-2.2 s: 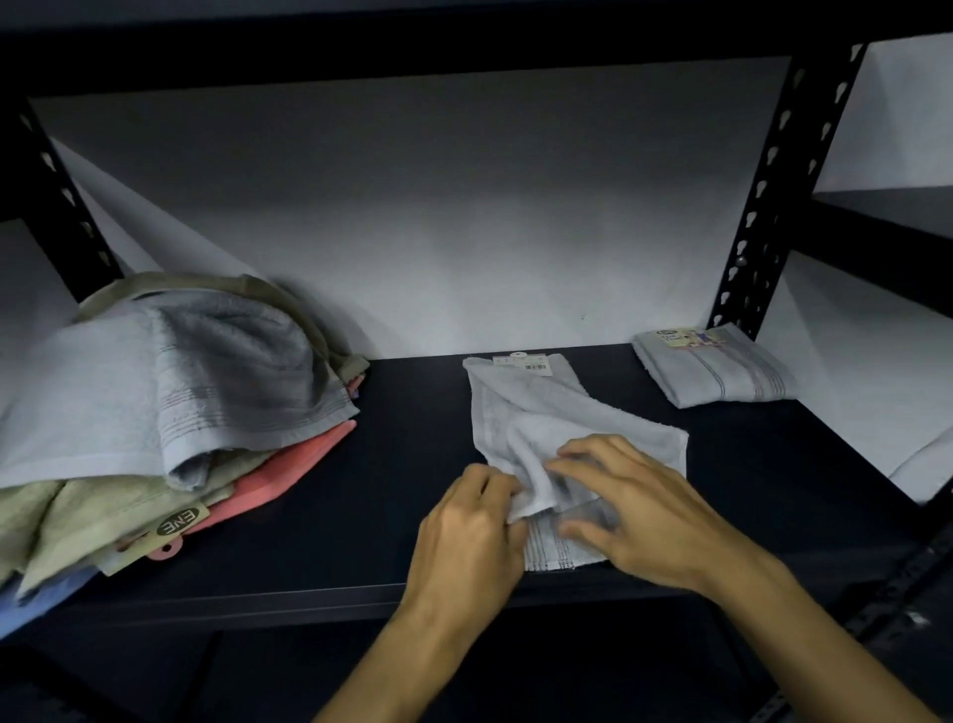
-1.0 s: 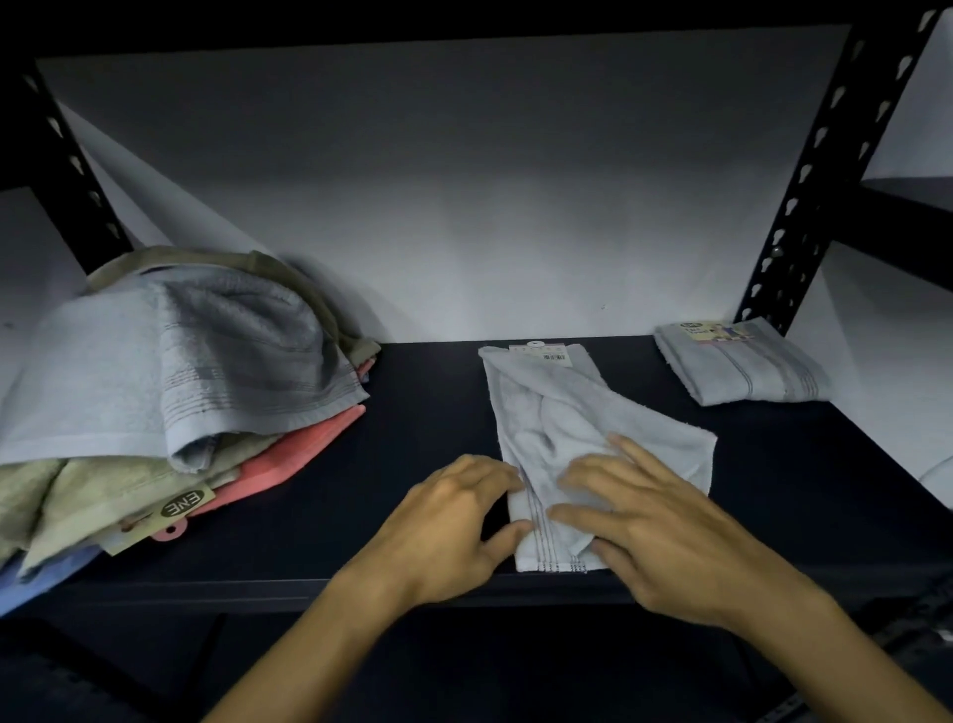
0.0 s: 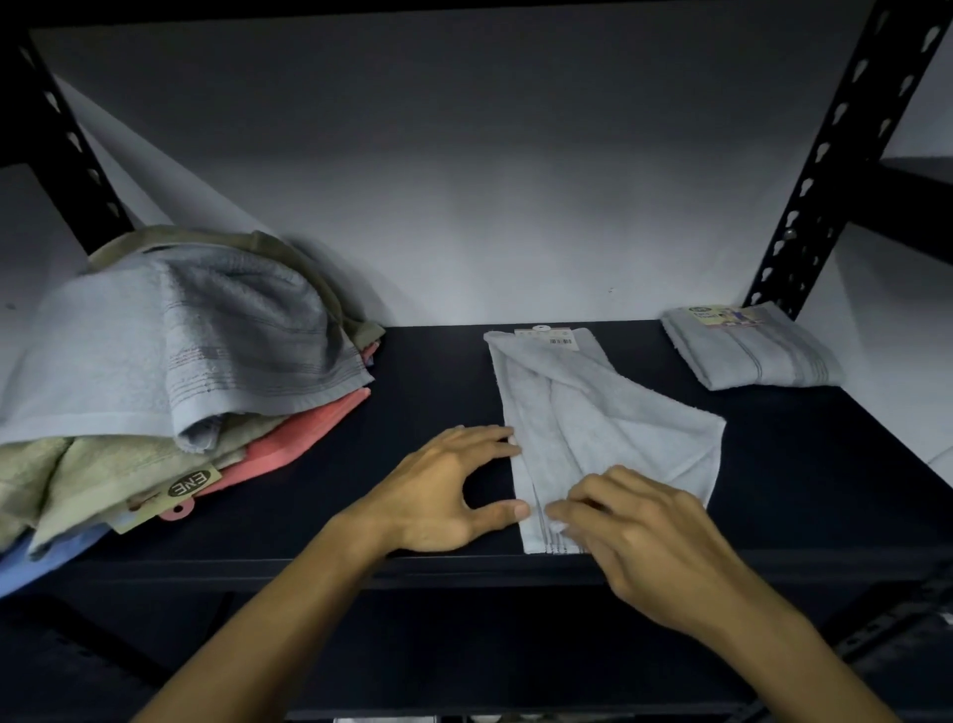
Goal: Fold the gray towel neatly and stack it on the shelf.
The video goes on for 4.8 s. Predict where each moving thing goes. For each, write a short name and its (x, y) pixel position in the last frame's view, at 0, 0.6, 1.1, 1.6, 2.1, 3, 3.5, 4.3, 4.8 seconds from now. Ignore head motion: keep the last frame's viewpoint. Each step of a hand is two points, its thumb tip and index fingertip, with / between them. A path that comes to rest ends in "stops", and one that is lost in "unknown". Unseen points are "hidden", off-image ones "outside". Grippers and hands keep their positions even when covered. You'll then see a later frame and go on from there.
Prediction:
gray striped face towel: (588, 432) (588, 437) (590, 440) (586, 441) (595, 441) (581, 433) (592, 424) (581, 460) (585, 447)
left hand: (529, 509)/(525, 440) (532, 516)/(512, 444) (503, 509)/(507, 447) (534, 497)/(539, 472) (538, 566)/(549, 561) (519, 573)/(538, 544) (631, 544)/(620, 483) (652, 436)/(642, 442) (617, 345)/(586, 369)
right hand: (572, 544)/(551, 520) (570, 535)/(541, 521) (552, 559)/(531, 533) (657, 459)/(653, 434) (713, 431)/(722, 448) (538, 532)/(525, 515) (658, 546)/(663, 509) (650, 519)/(663, 514) (646, 541)/(664, 546)

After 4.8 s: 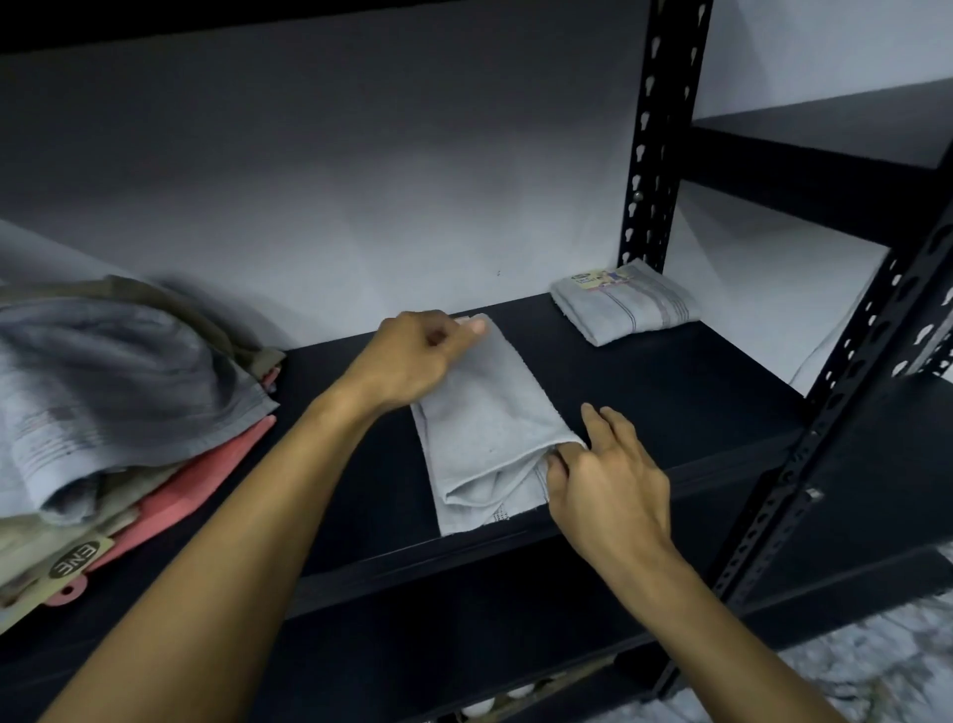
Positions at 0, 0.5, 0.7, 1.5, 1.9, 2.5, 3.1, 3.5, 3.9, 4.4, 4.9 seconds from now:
gray striped face towel: (484, 422) (485, 419) (486, 420) (500, 424) (483, 416) (470, 431) (471, 431) (458, 417) (455, 370) (458, 378) (456, 358)
left hand: (488, 321)/(471, 350) (482, 316)/(477, 324) (475, 318)/(477, 330) (487, 354)/(486, 337) (475, 519)/(475, 519) (402, 558)/(398, 567) (412, 562)/(444, 515) (418, 504)/(420, 473) (389, 327)/(384, 334) (410, 342)/(391, 362) (412, 327)/(402, 329)
right hand: (557, 494)/(571, 493) (565, 462)/(568, 471) (578, 458)/(579, 470) (604, 478)/(600, 447) (594, 475)/(584, 458) (552, 524)/(553, 519) (569, 518)/(521, 468) (542, 484)/(514, 460) (483, 309)/(496, 330) (472, 330)/(499, 342) (478, 311)/(486, 311)

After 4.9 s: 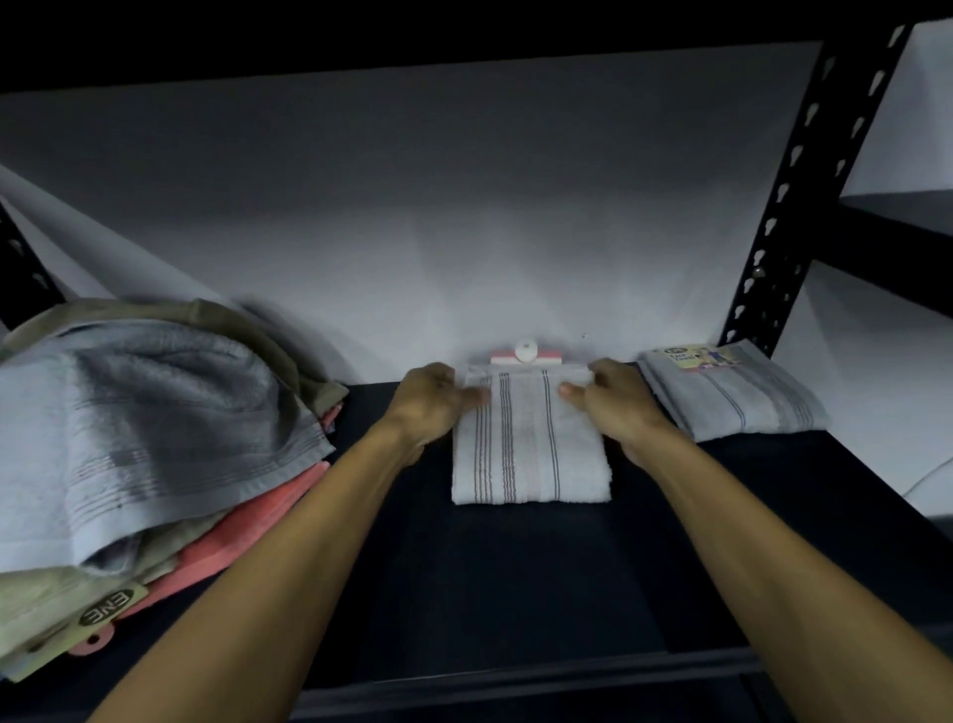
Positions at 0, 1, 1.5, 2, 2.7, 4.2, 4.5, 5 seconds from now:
gray striped face towel: (530, 432) (531, 536) (520, 536) (507, 525) (534, 542) (720, 401) (763, 366) (755, 375)
left hand: (488, 391)/(476, 390) (509, 503)/(511, 442) (485, 483)/(498, 441) (457, 543)/(441, 517) (438, 547)/(472, 489) (659, 370)/(613, 351) (700, 332)/(653, 319) (696, 350)/(650, 351)
right hand: (562, 382)/(570, 384) (544, 482)/(530, 440) (535, 485)/(535, 430) (565, 545)/(522, 522) (577, 578)/(538, 564) (737, 352)/(761, 346) (769, 322)/(791, 315) (762, 339)/(783, 331)

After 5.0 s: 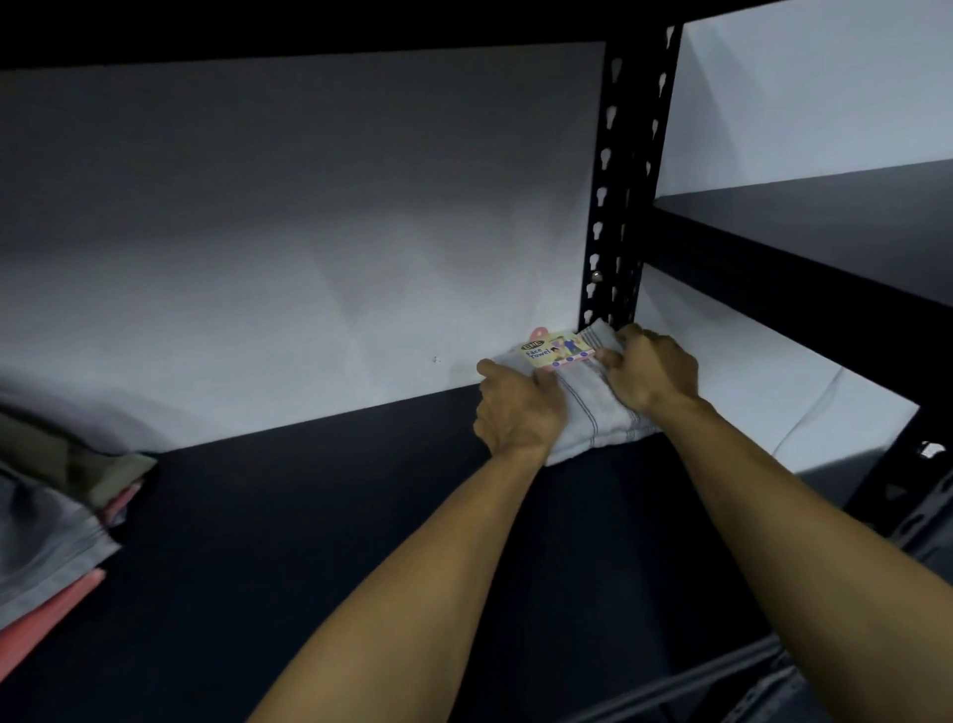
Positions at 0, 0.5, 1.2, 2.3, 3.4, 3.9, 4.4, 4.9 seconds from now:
gray striped face towel: (42, 544) (42, 544) (42, 544) outside (306, 579) (334, 498) (339, 450) (345, 488)
left hand: (540, 365)/(499, 370) (570, 425)/(554, 375) (404, 484)/(395, 437) outside (54, 465)/(33, 400) outside/(73, 398) (65, 303)/(126, 289) (147, 418)/(201, 402)
right hand: (604, 346)/(625, 334) (598, 396)/(596, 363) (462, 409)/(458, 396) outside (213, 353)/(214, 365) (144, 275)/(154, 260) (80, 87)/(160, 89) (236, 349)/(237, 348)

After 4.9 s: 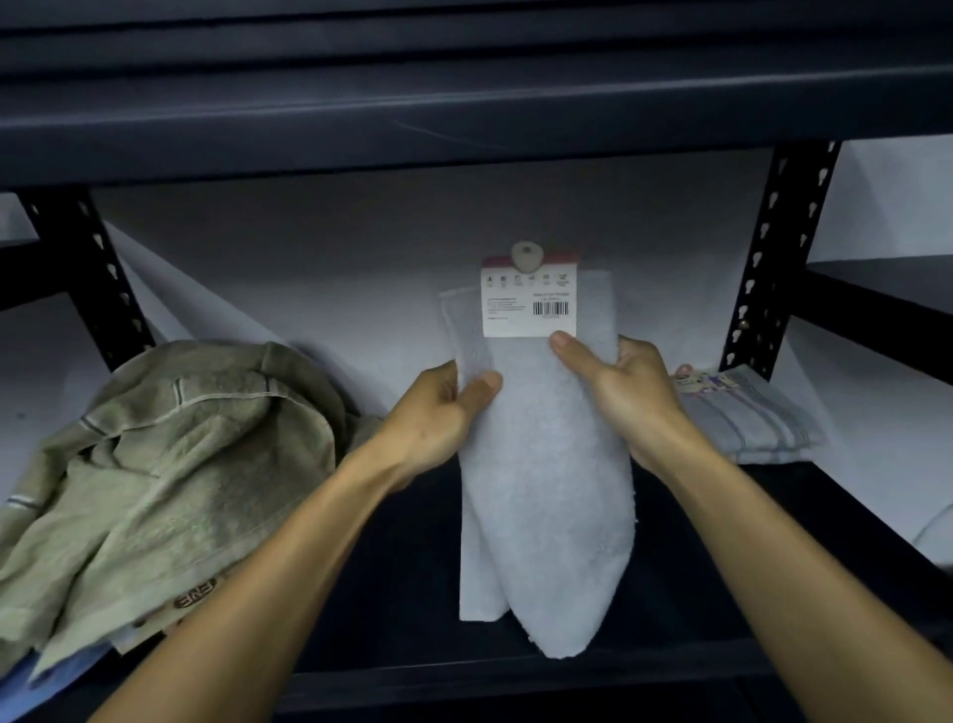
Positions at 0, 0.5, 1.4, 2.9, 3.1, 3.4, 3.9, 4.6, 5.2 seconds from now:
gray striped face towel: (543, 455) (538, 491) (525, 522) (538, 522) (554, 518) (543, 520) (549, 505) (555, 516) (552, 516)
left hand: (496, 367)/(506, 367) (502, 374)/(499, 394) (460, 591)/(465, 598) (452, 699)/(465, 694) (450, 694)/(462, 692) (467, 667)/(471, 676) (485, 649)/(492, 640) (482, 649)/(488, 608) (480, 648)/(487, 614)
right hand: (556, 333)/(550, 333) (562, 363)/(569, 350) (526, 599)/(504, 542) (607, 467)/(599, 465) (660, 476)/(651, 467) (616, 556)/(596, 526) (537, 551)/(528, 548) (529, 603)/(514, 579) (519, 598)/(495, 587)

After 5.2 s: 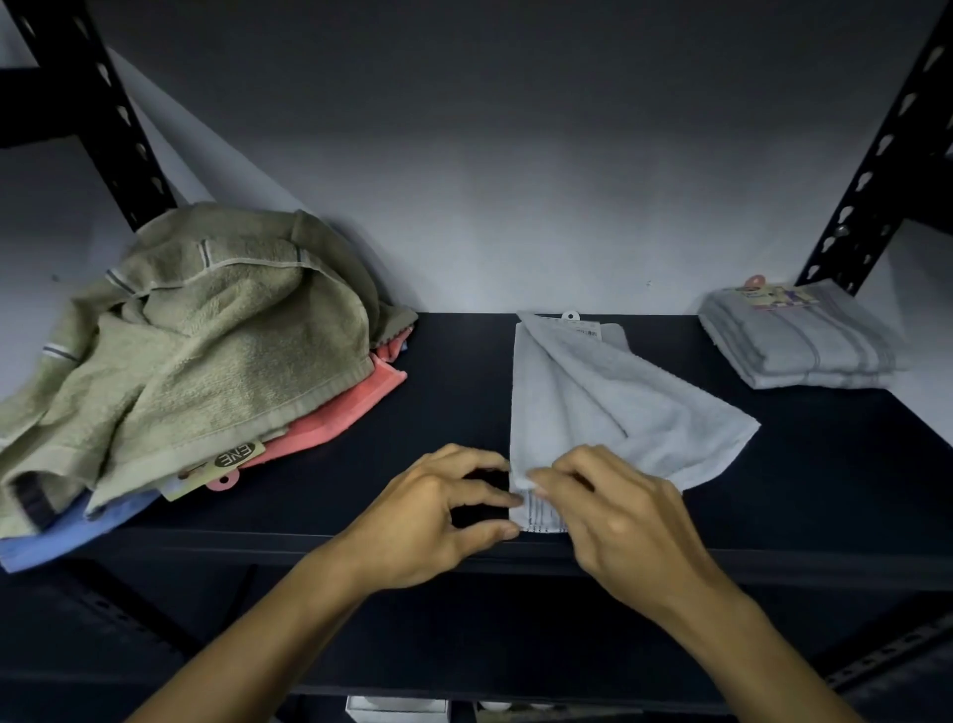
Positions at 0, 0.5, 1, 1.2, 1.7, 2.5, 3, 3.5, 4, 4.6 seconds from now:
gray striped face towel: (603, 414) (605, 416) (604, 424) (610, 425) (607, 426) (606, 430) (606, 429) (604, 429) (608, 434) (597, 452)
left hand: (517, 531)/(524, 502) (517, 536)/(513, 481) (531, 531)/(529, 493) (554, 541)/(550, 513) (545, 537)/(550, 525) (548, 542)/(551, 525) (547, 542)/(550, 525) (540, 546)/(551, 524) (546, 540)/(556, 521) (589, 429)/(594, 376)
right hand: (561, 490)/(537, 477) (564, 535)/(529, 514) (658, 474)/(645, 452) (738, 474)/(731, 459) (693, 460)/(702, 457) (715, 435)/(693, 441) (725, 489)/(717, 471) (722, 430)/(742, 436) (659, 346)/(650, 329) (591, 421)/(605, 339)

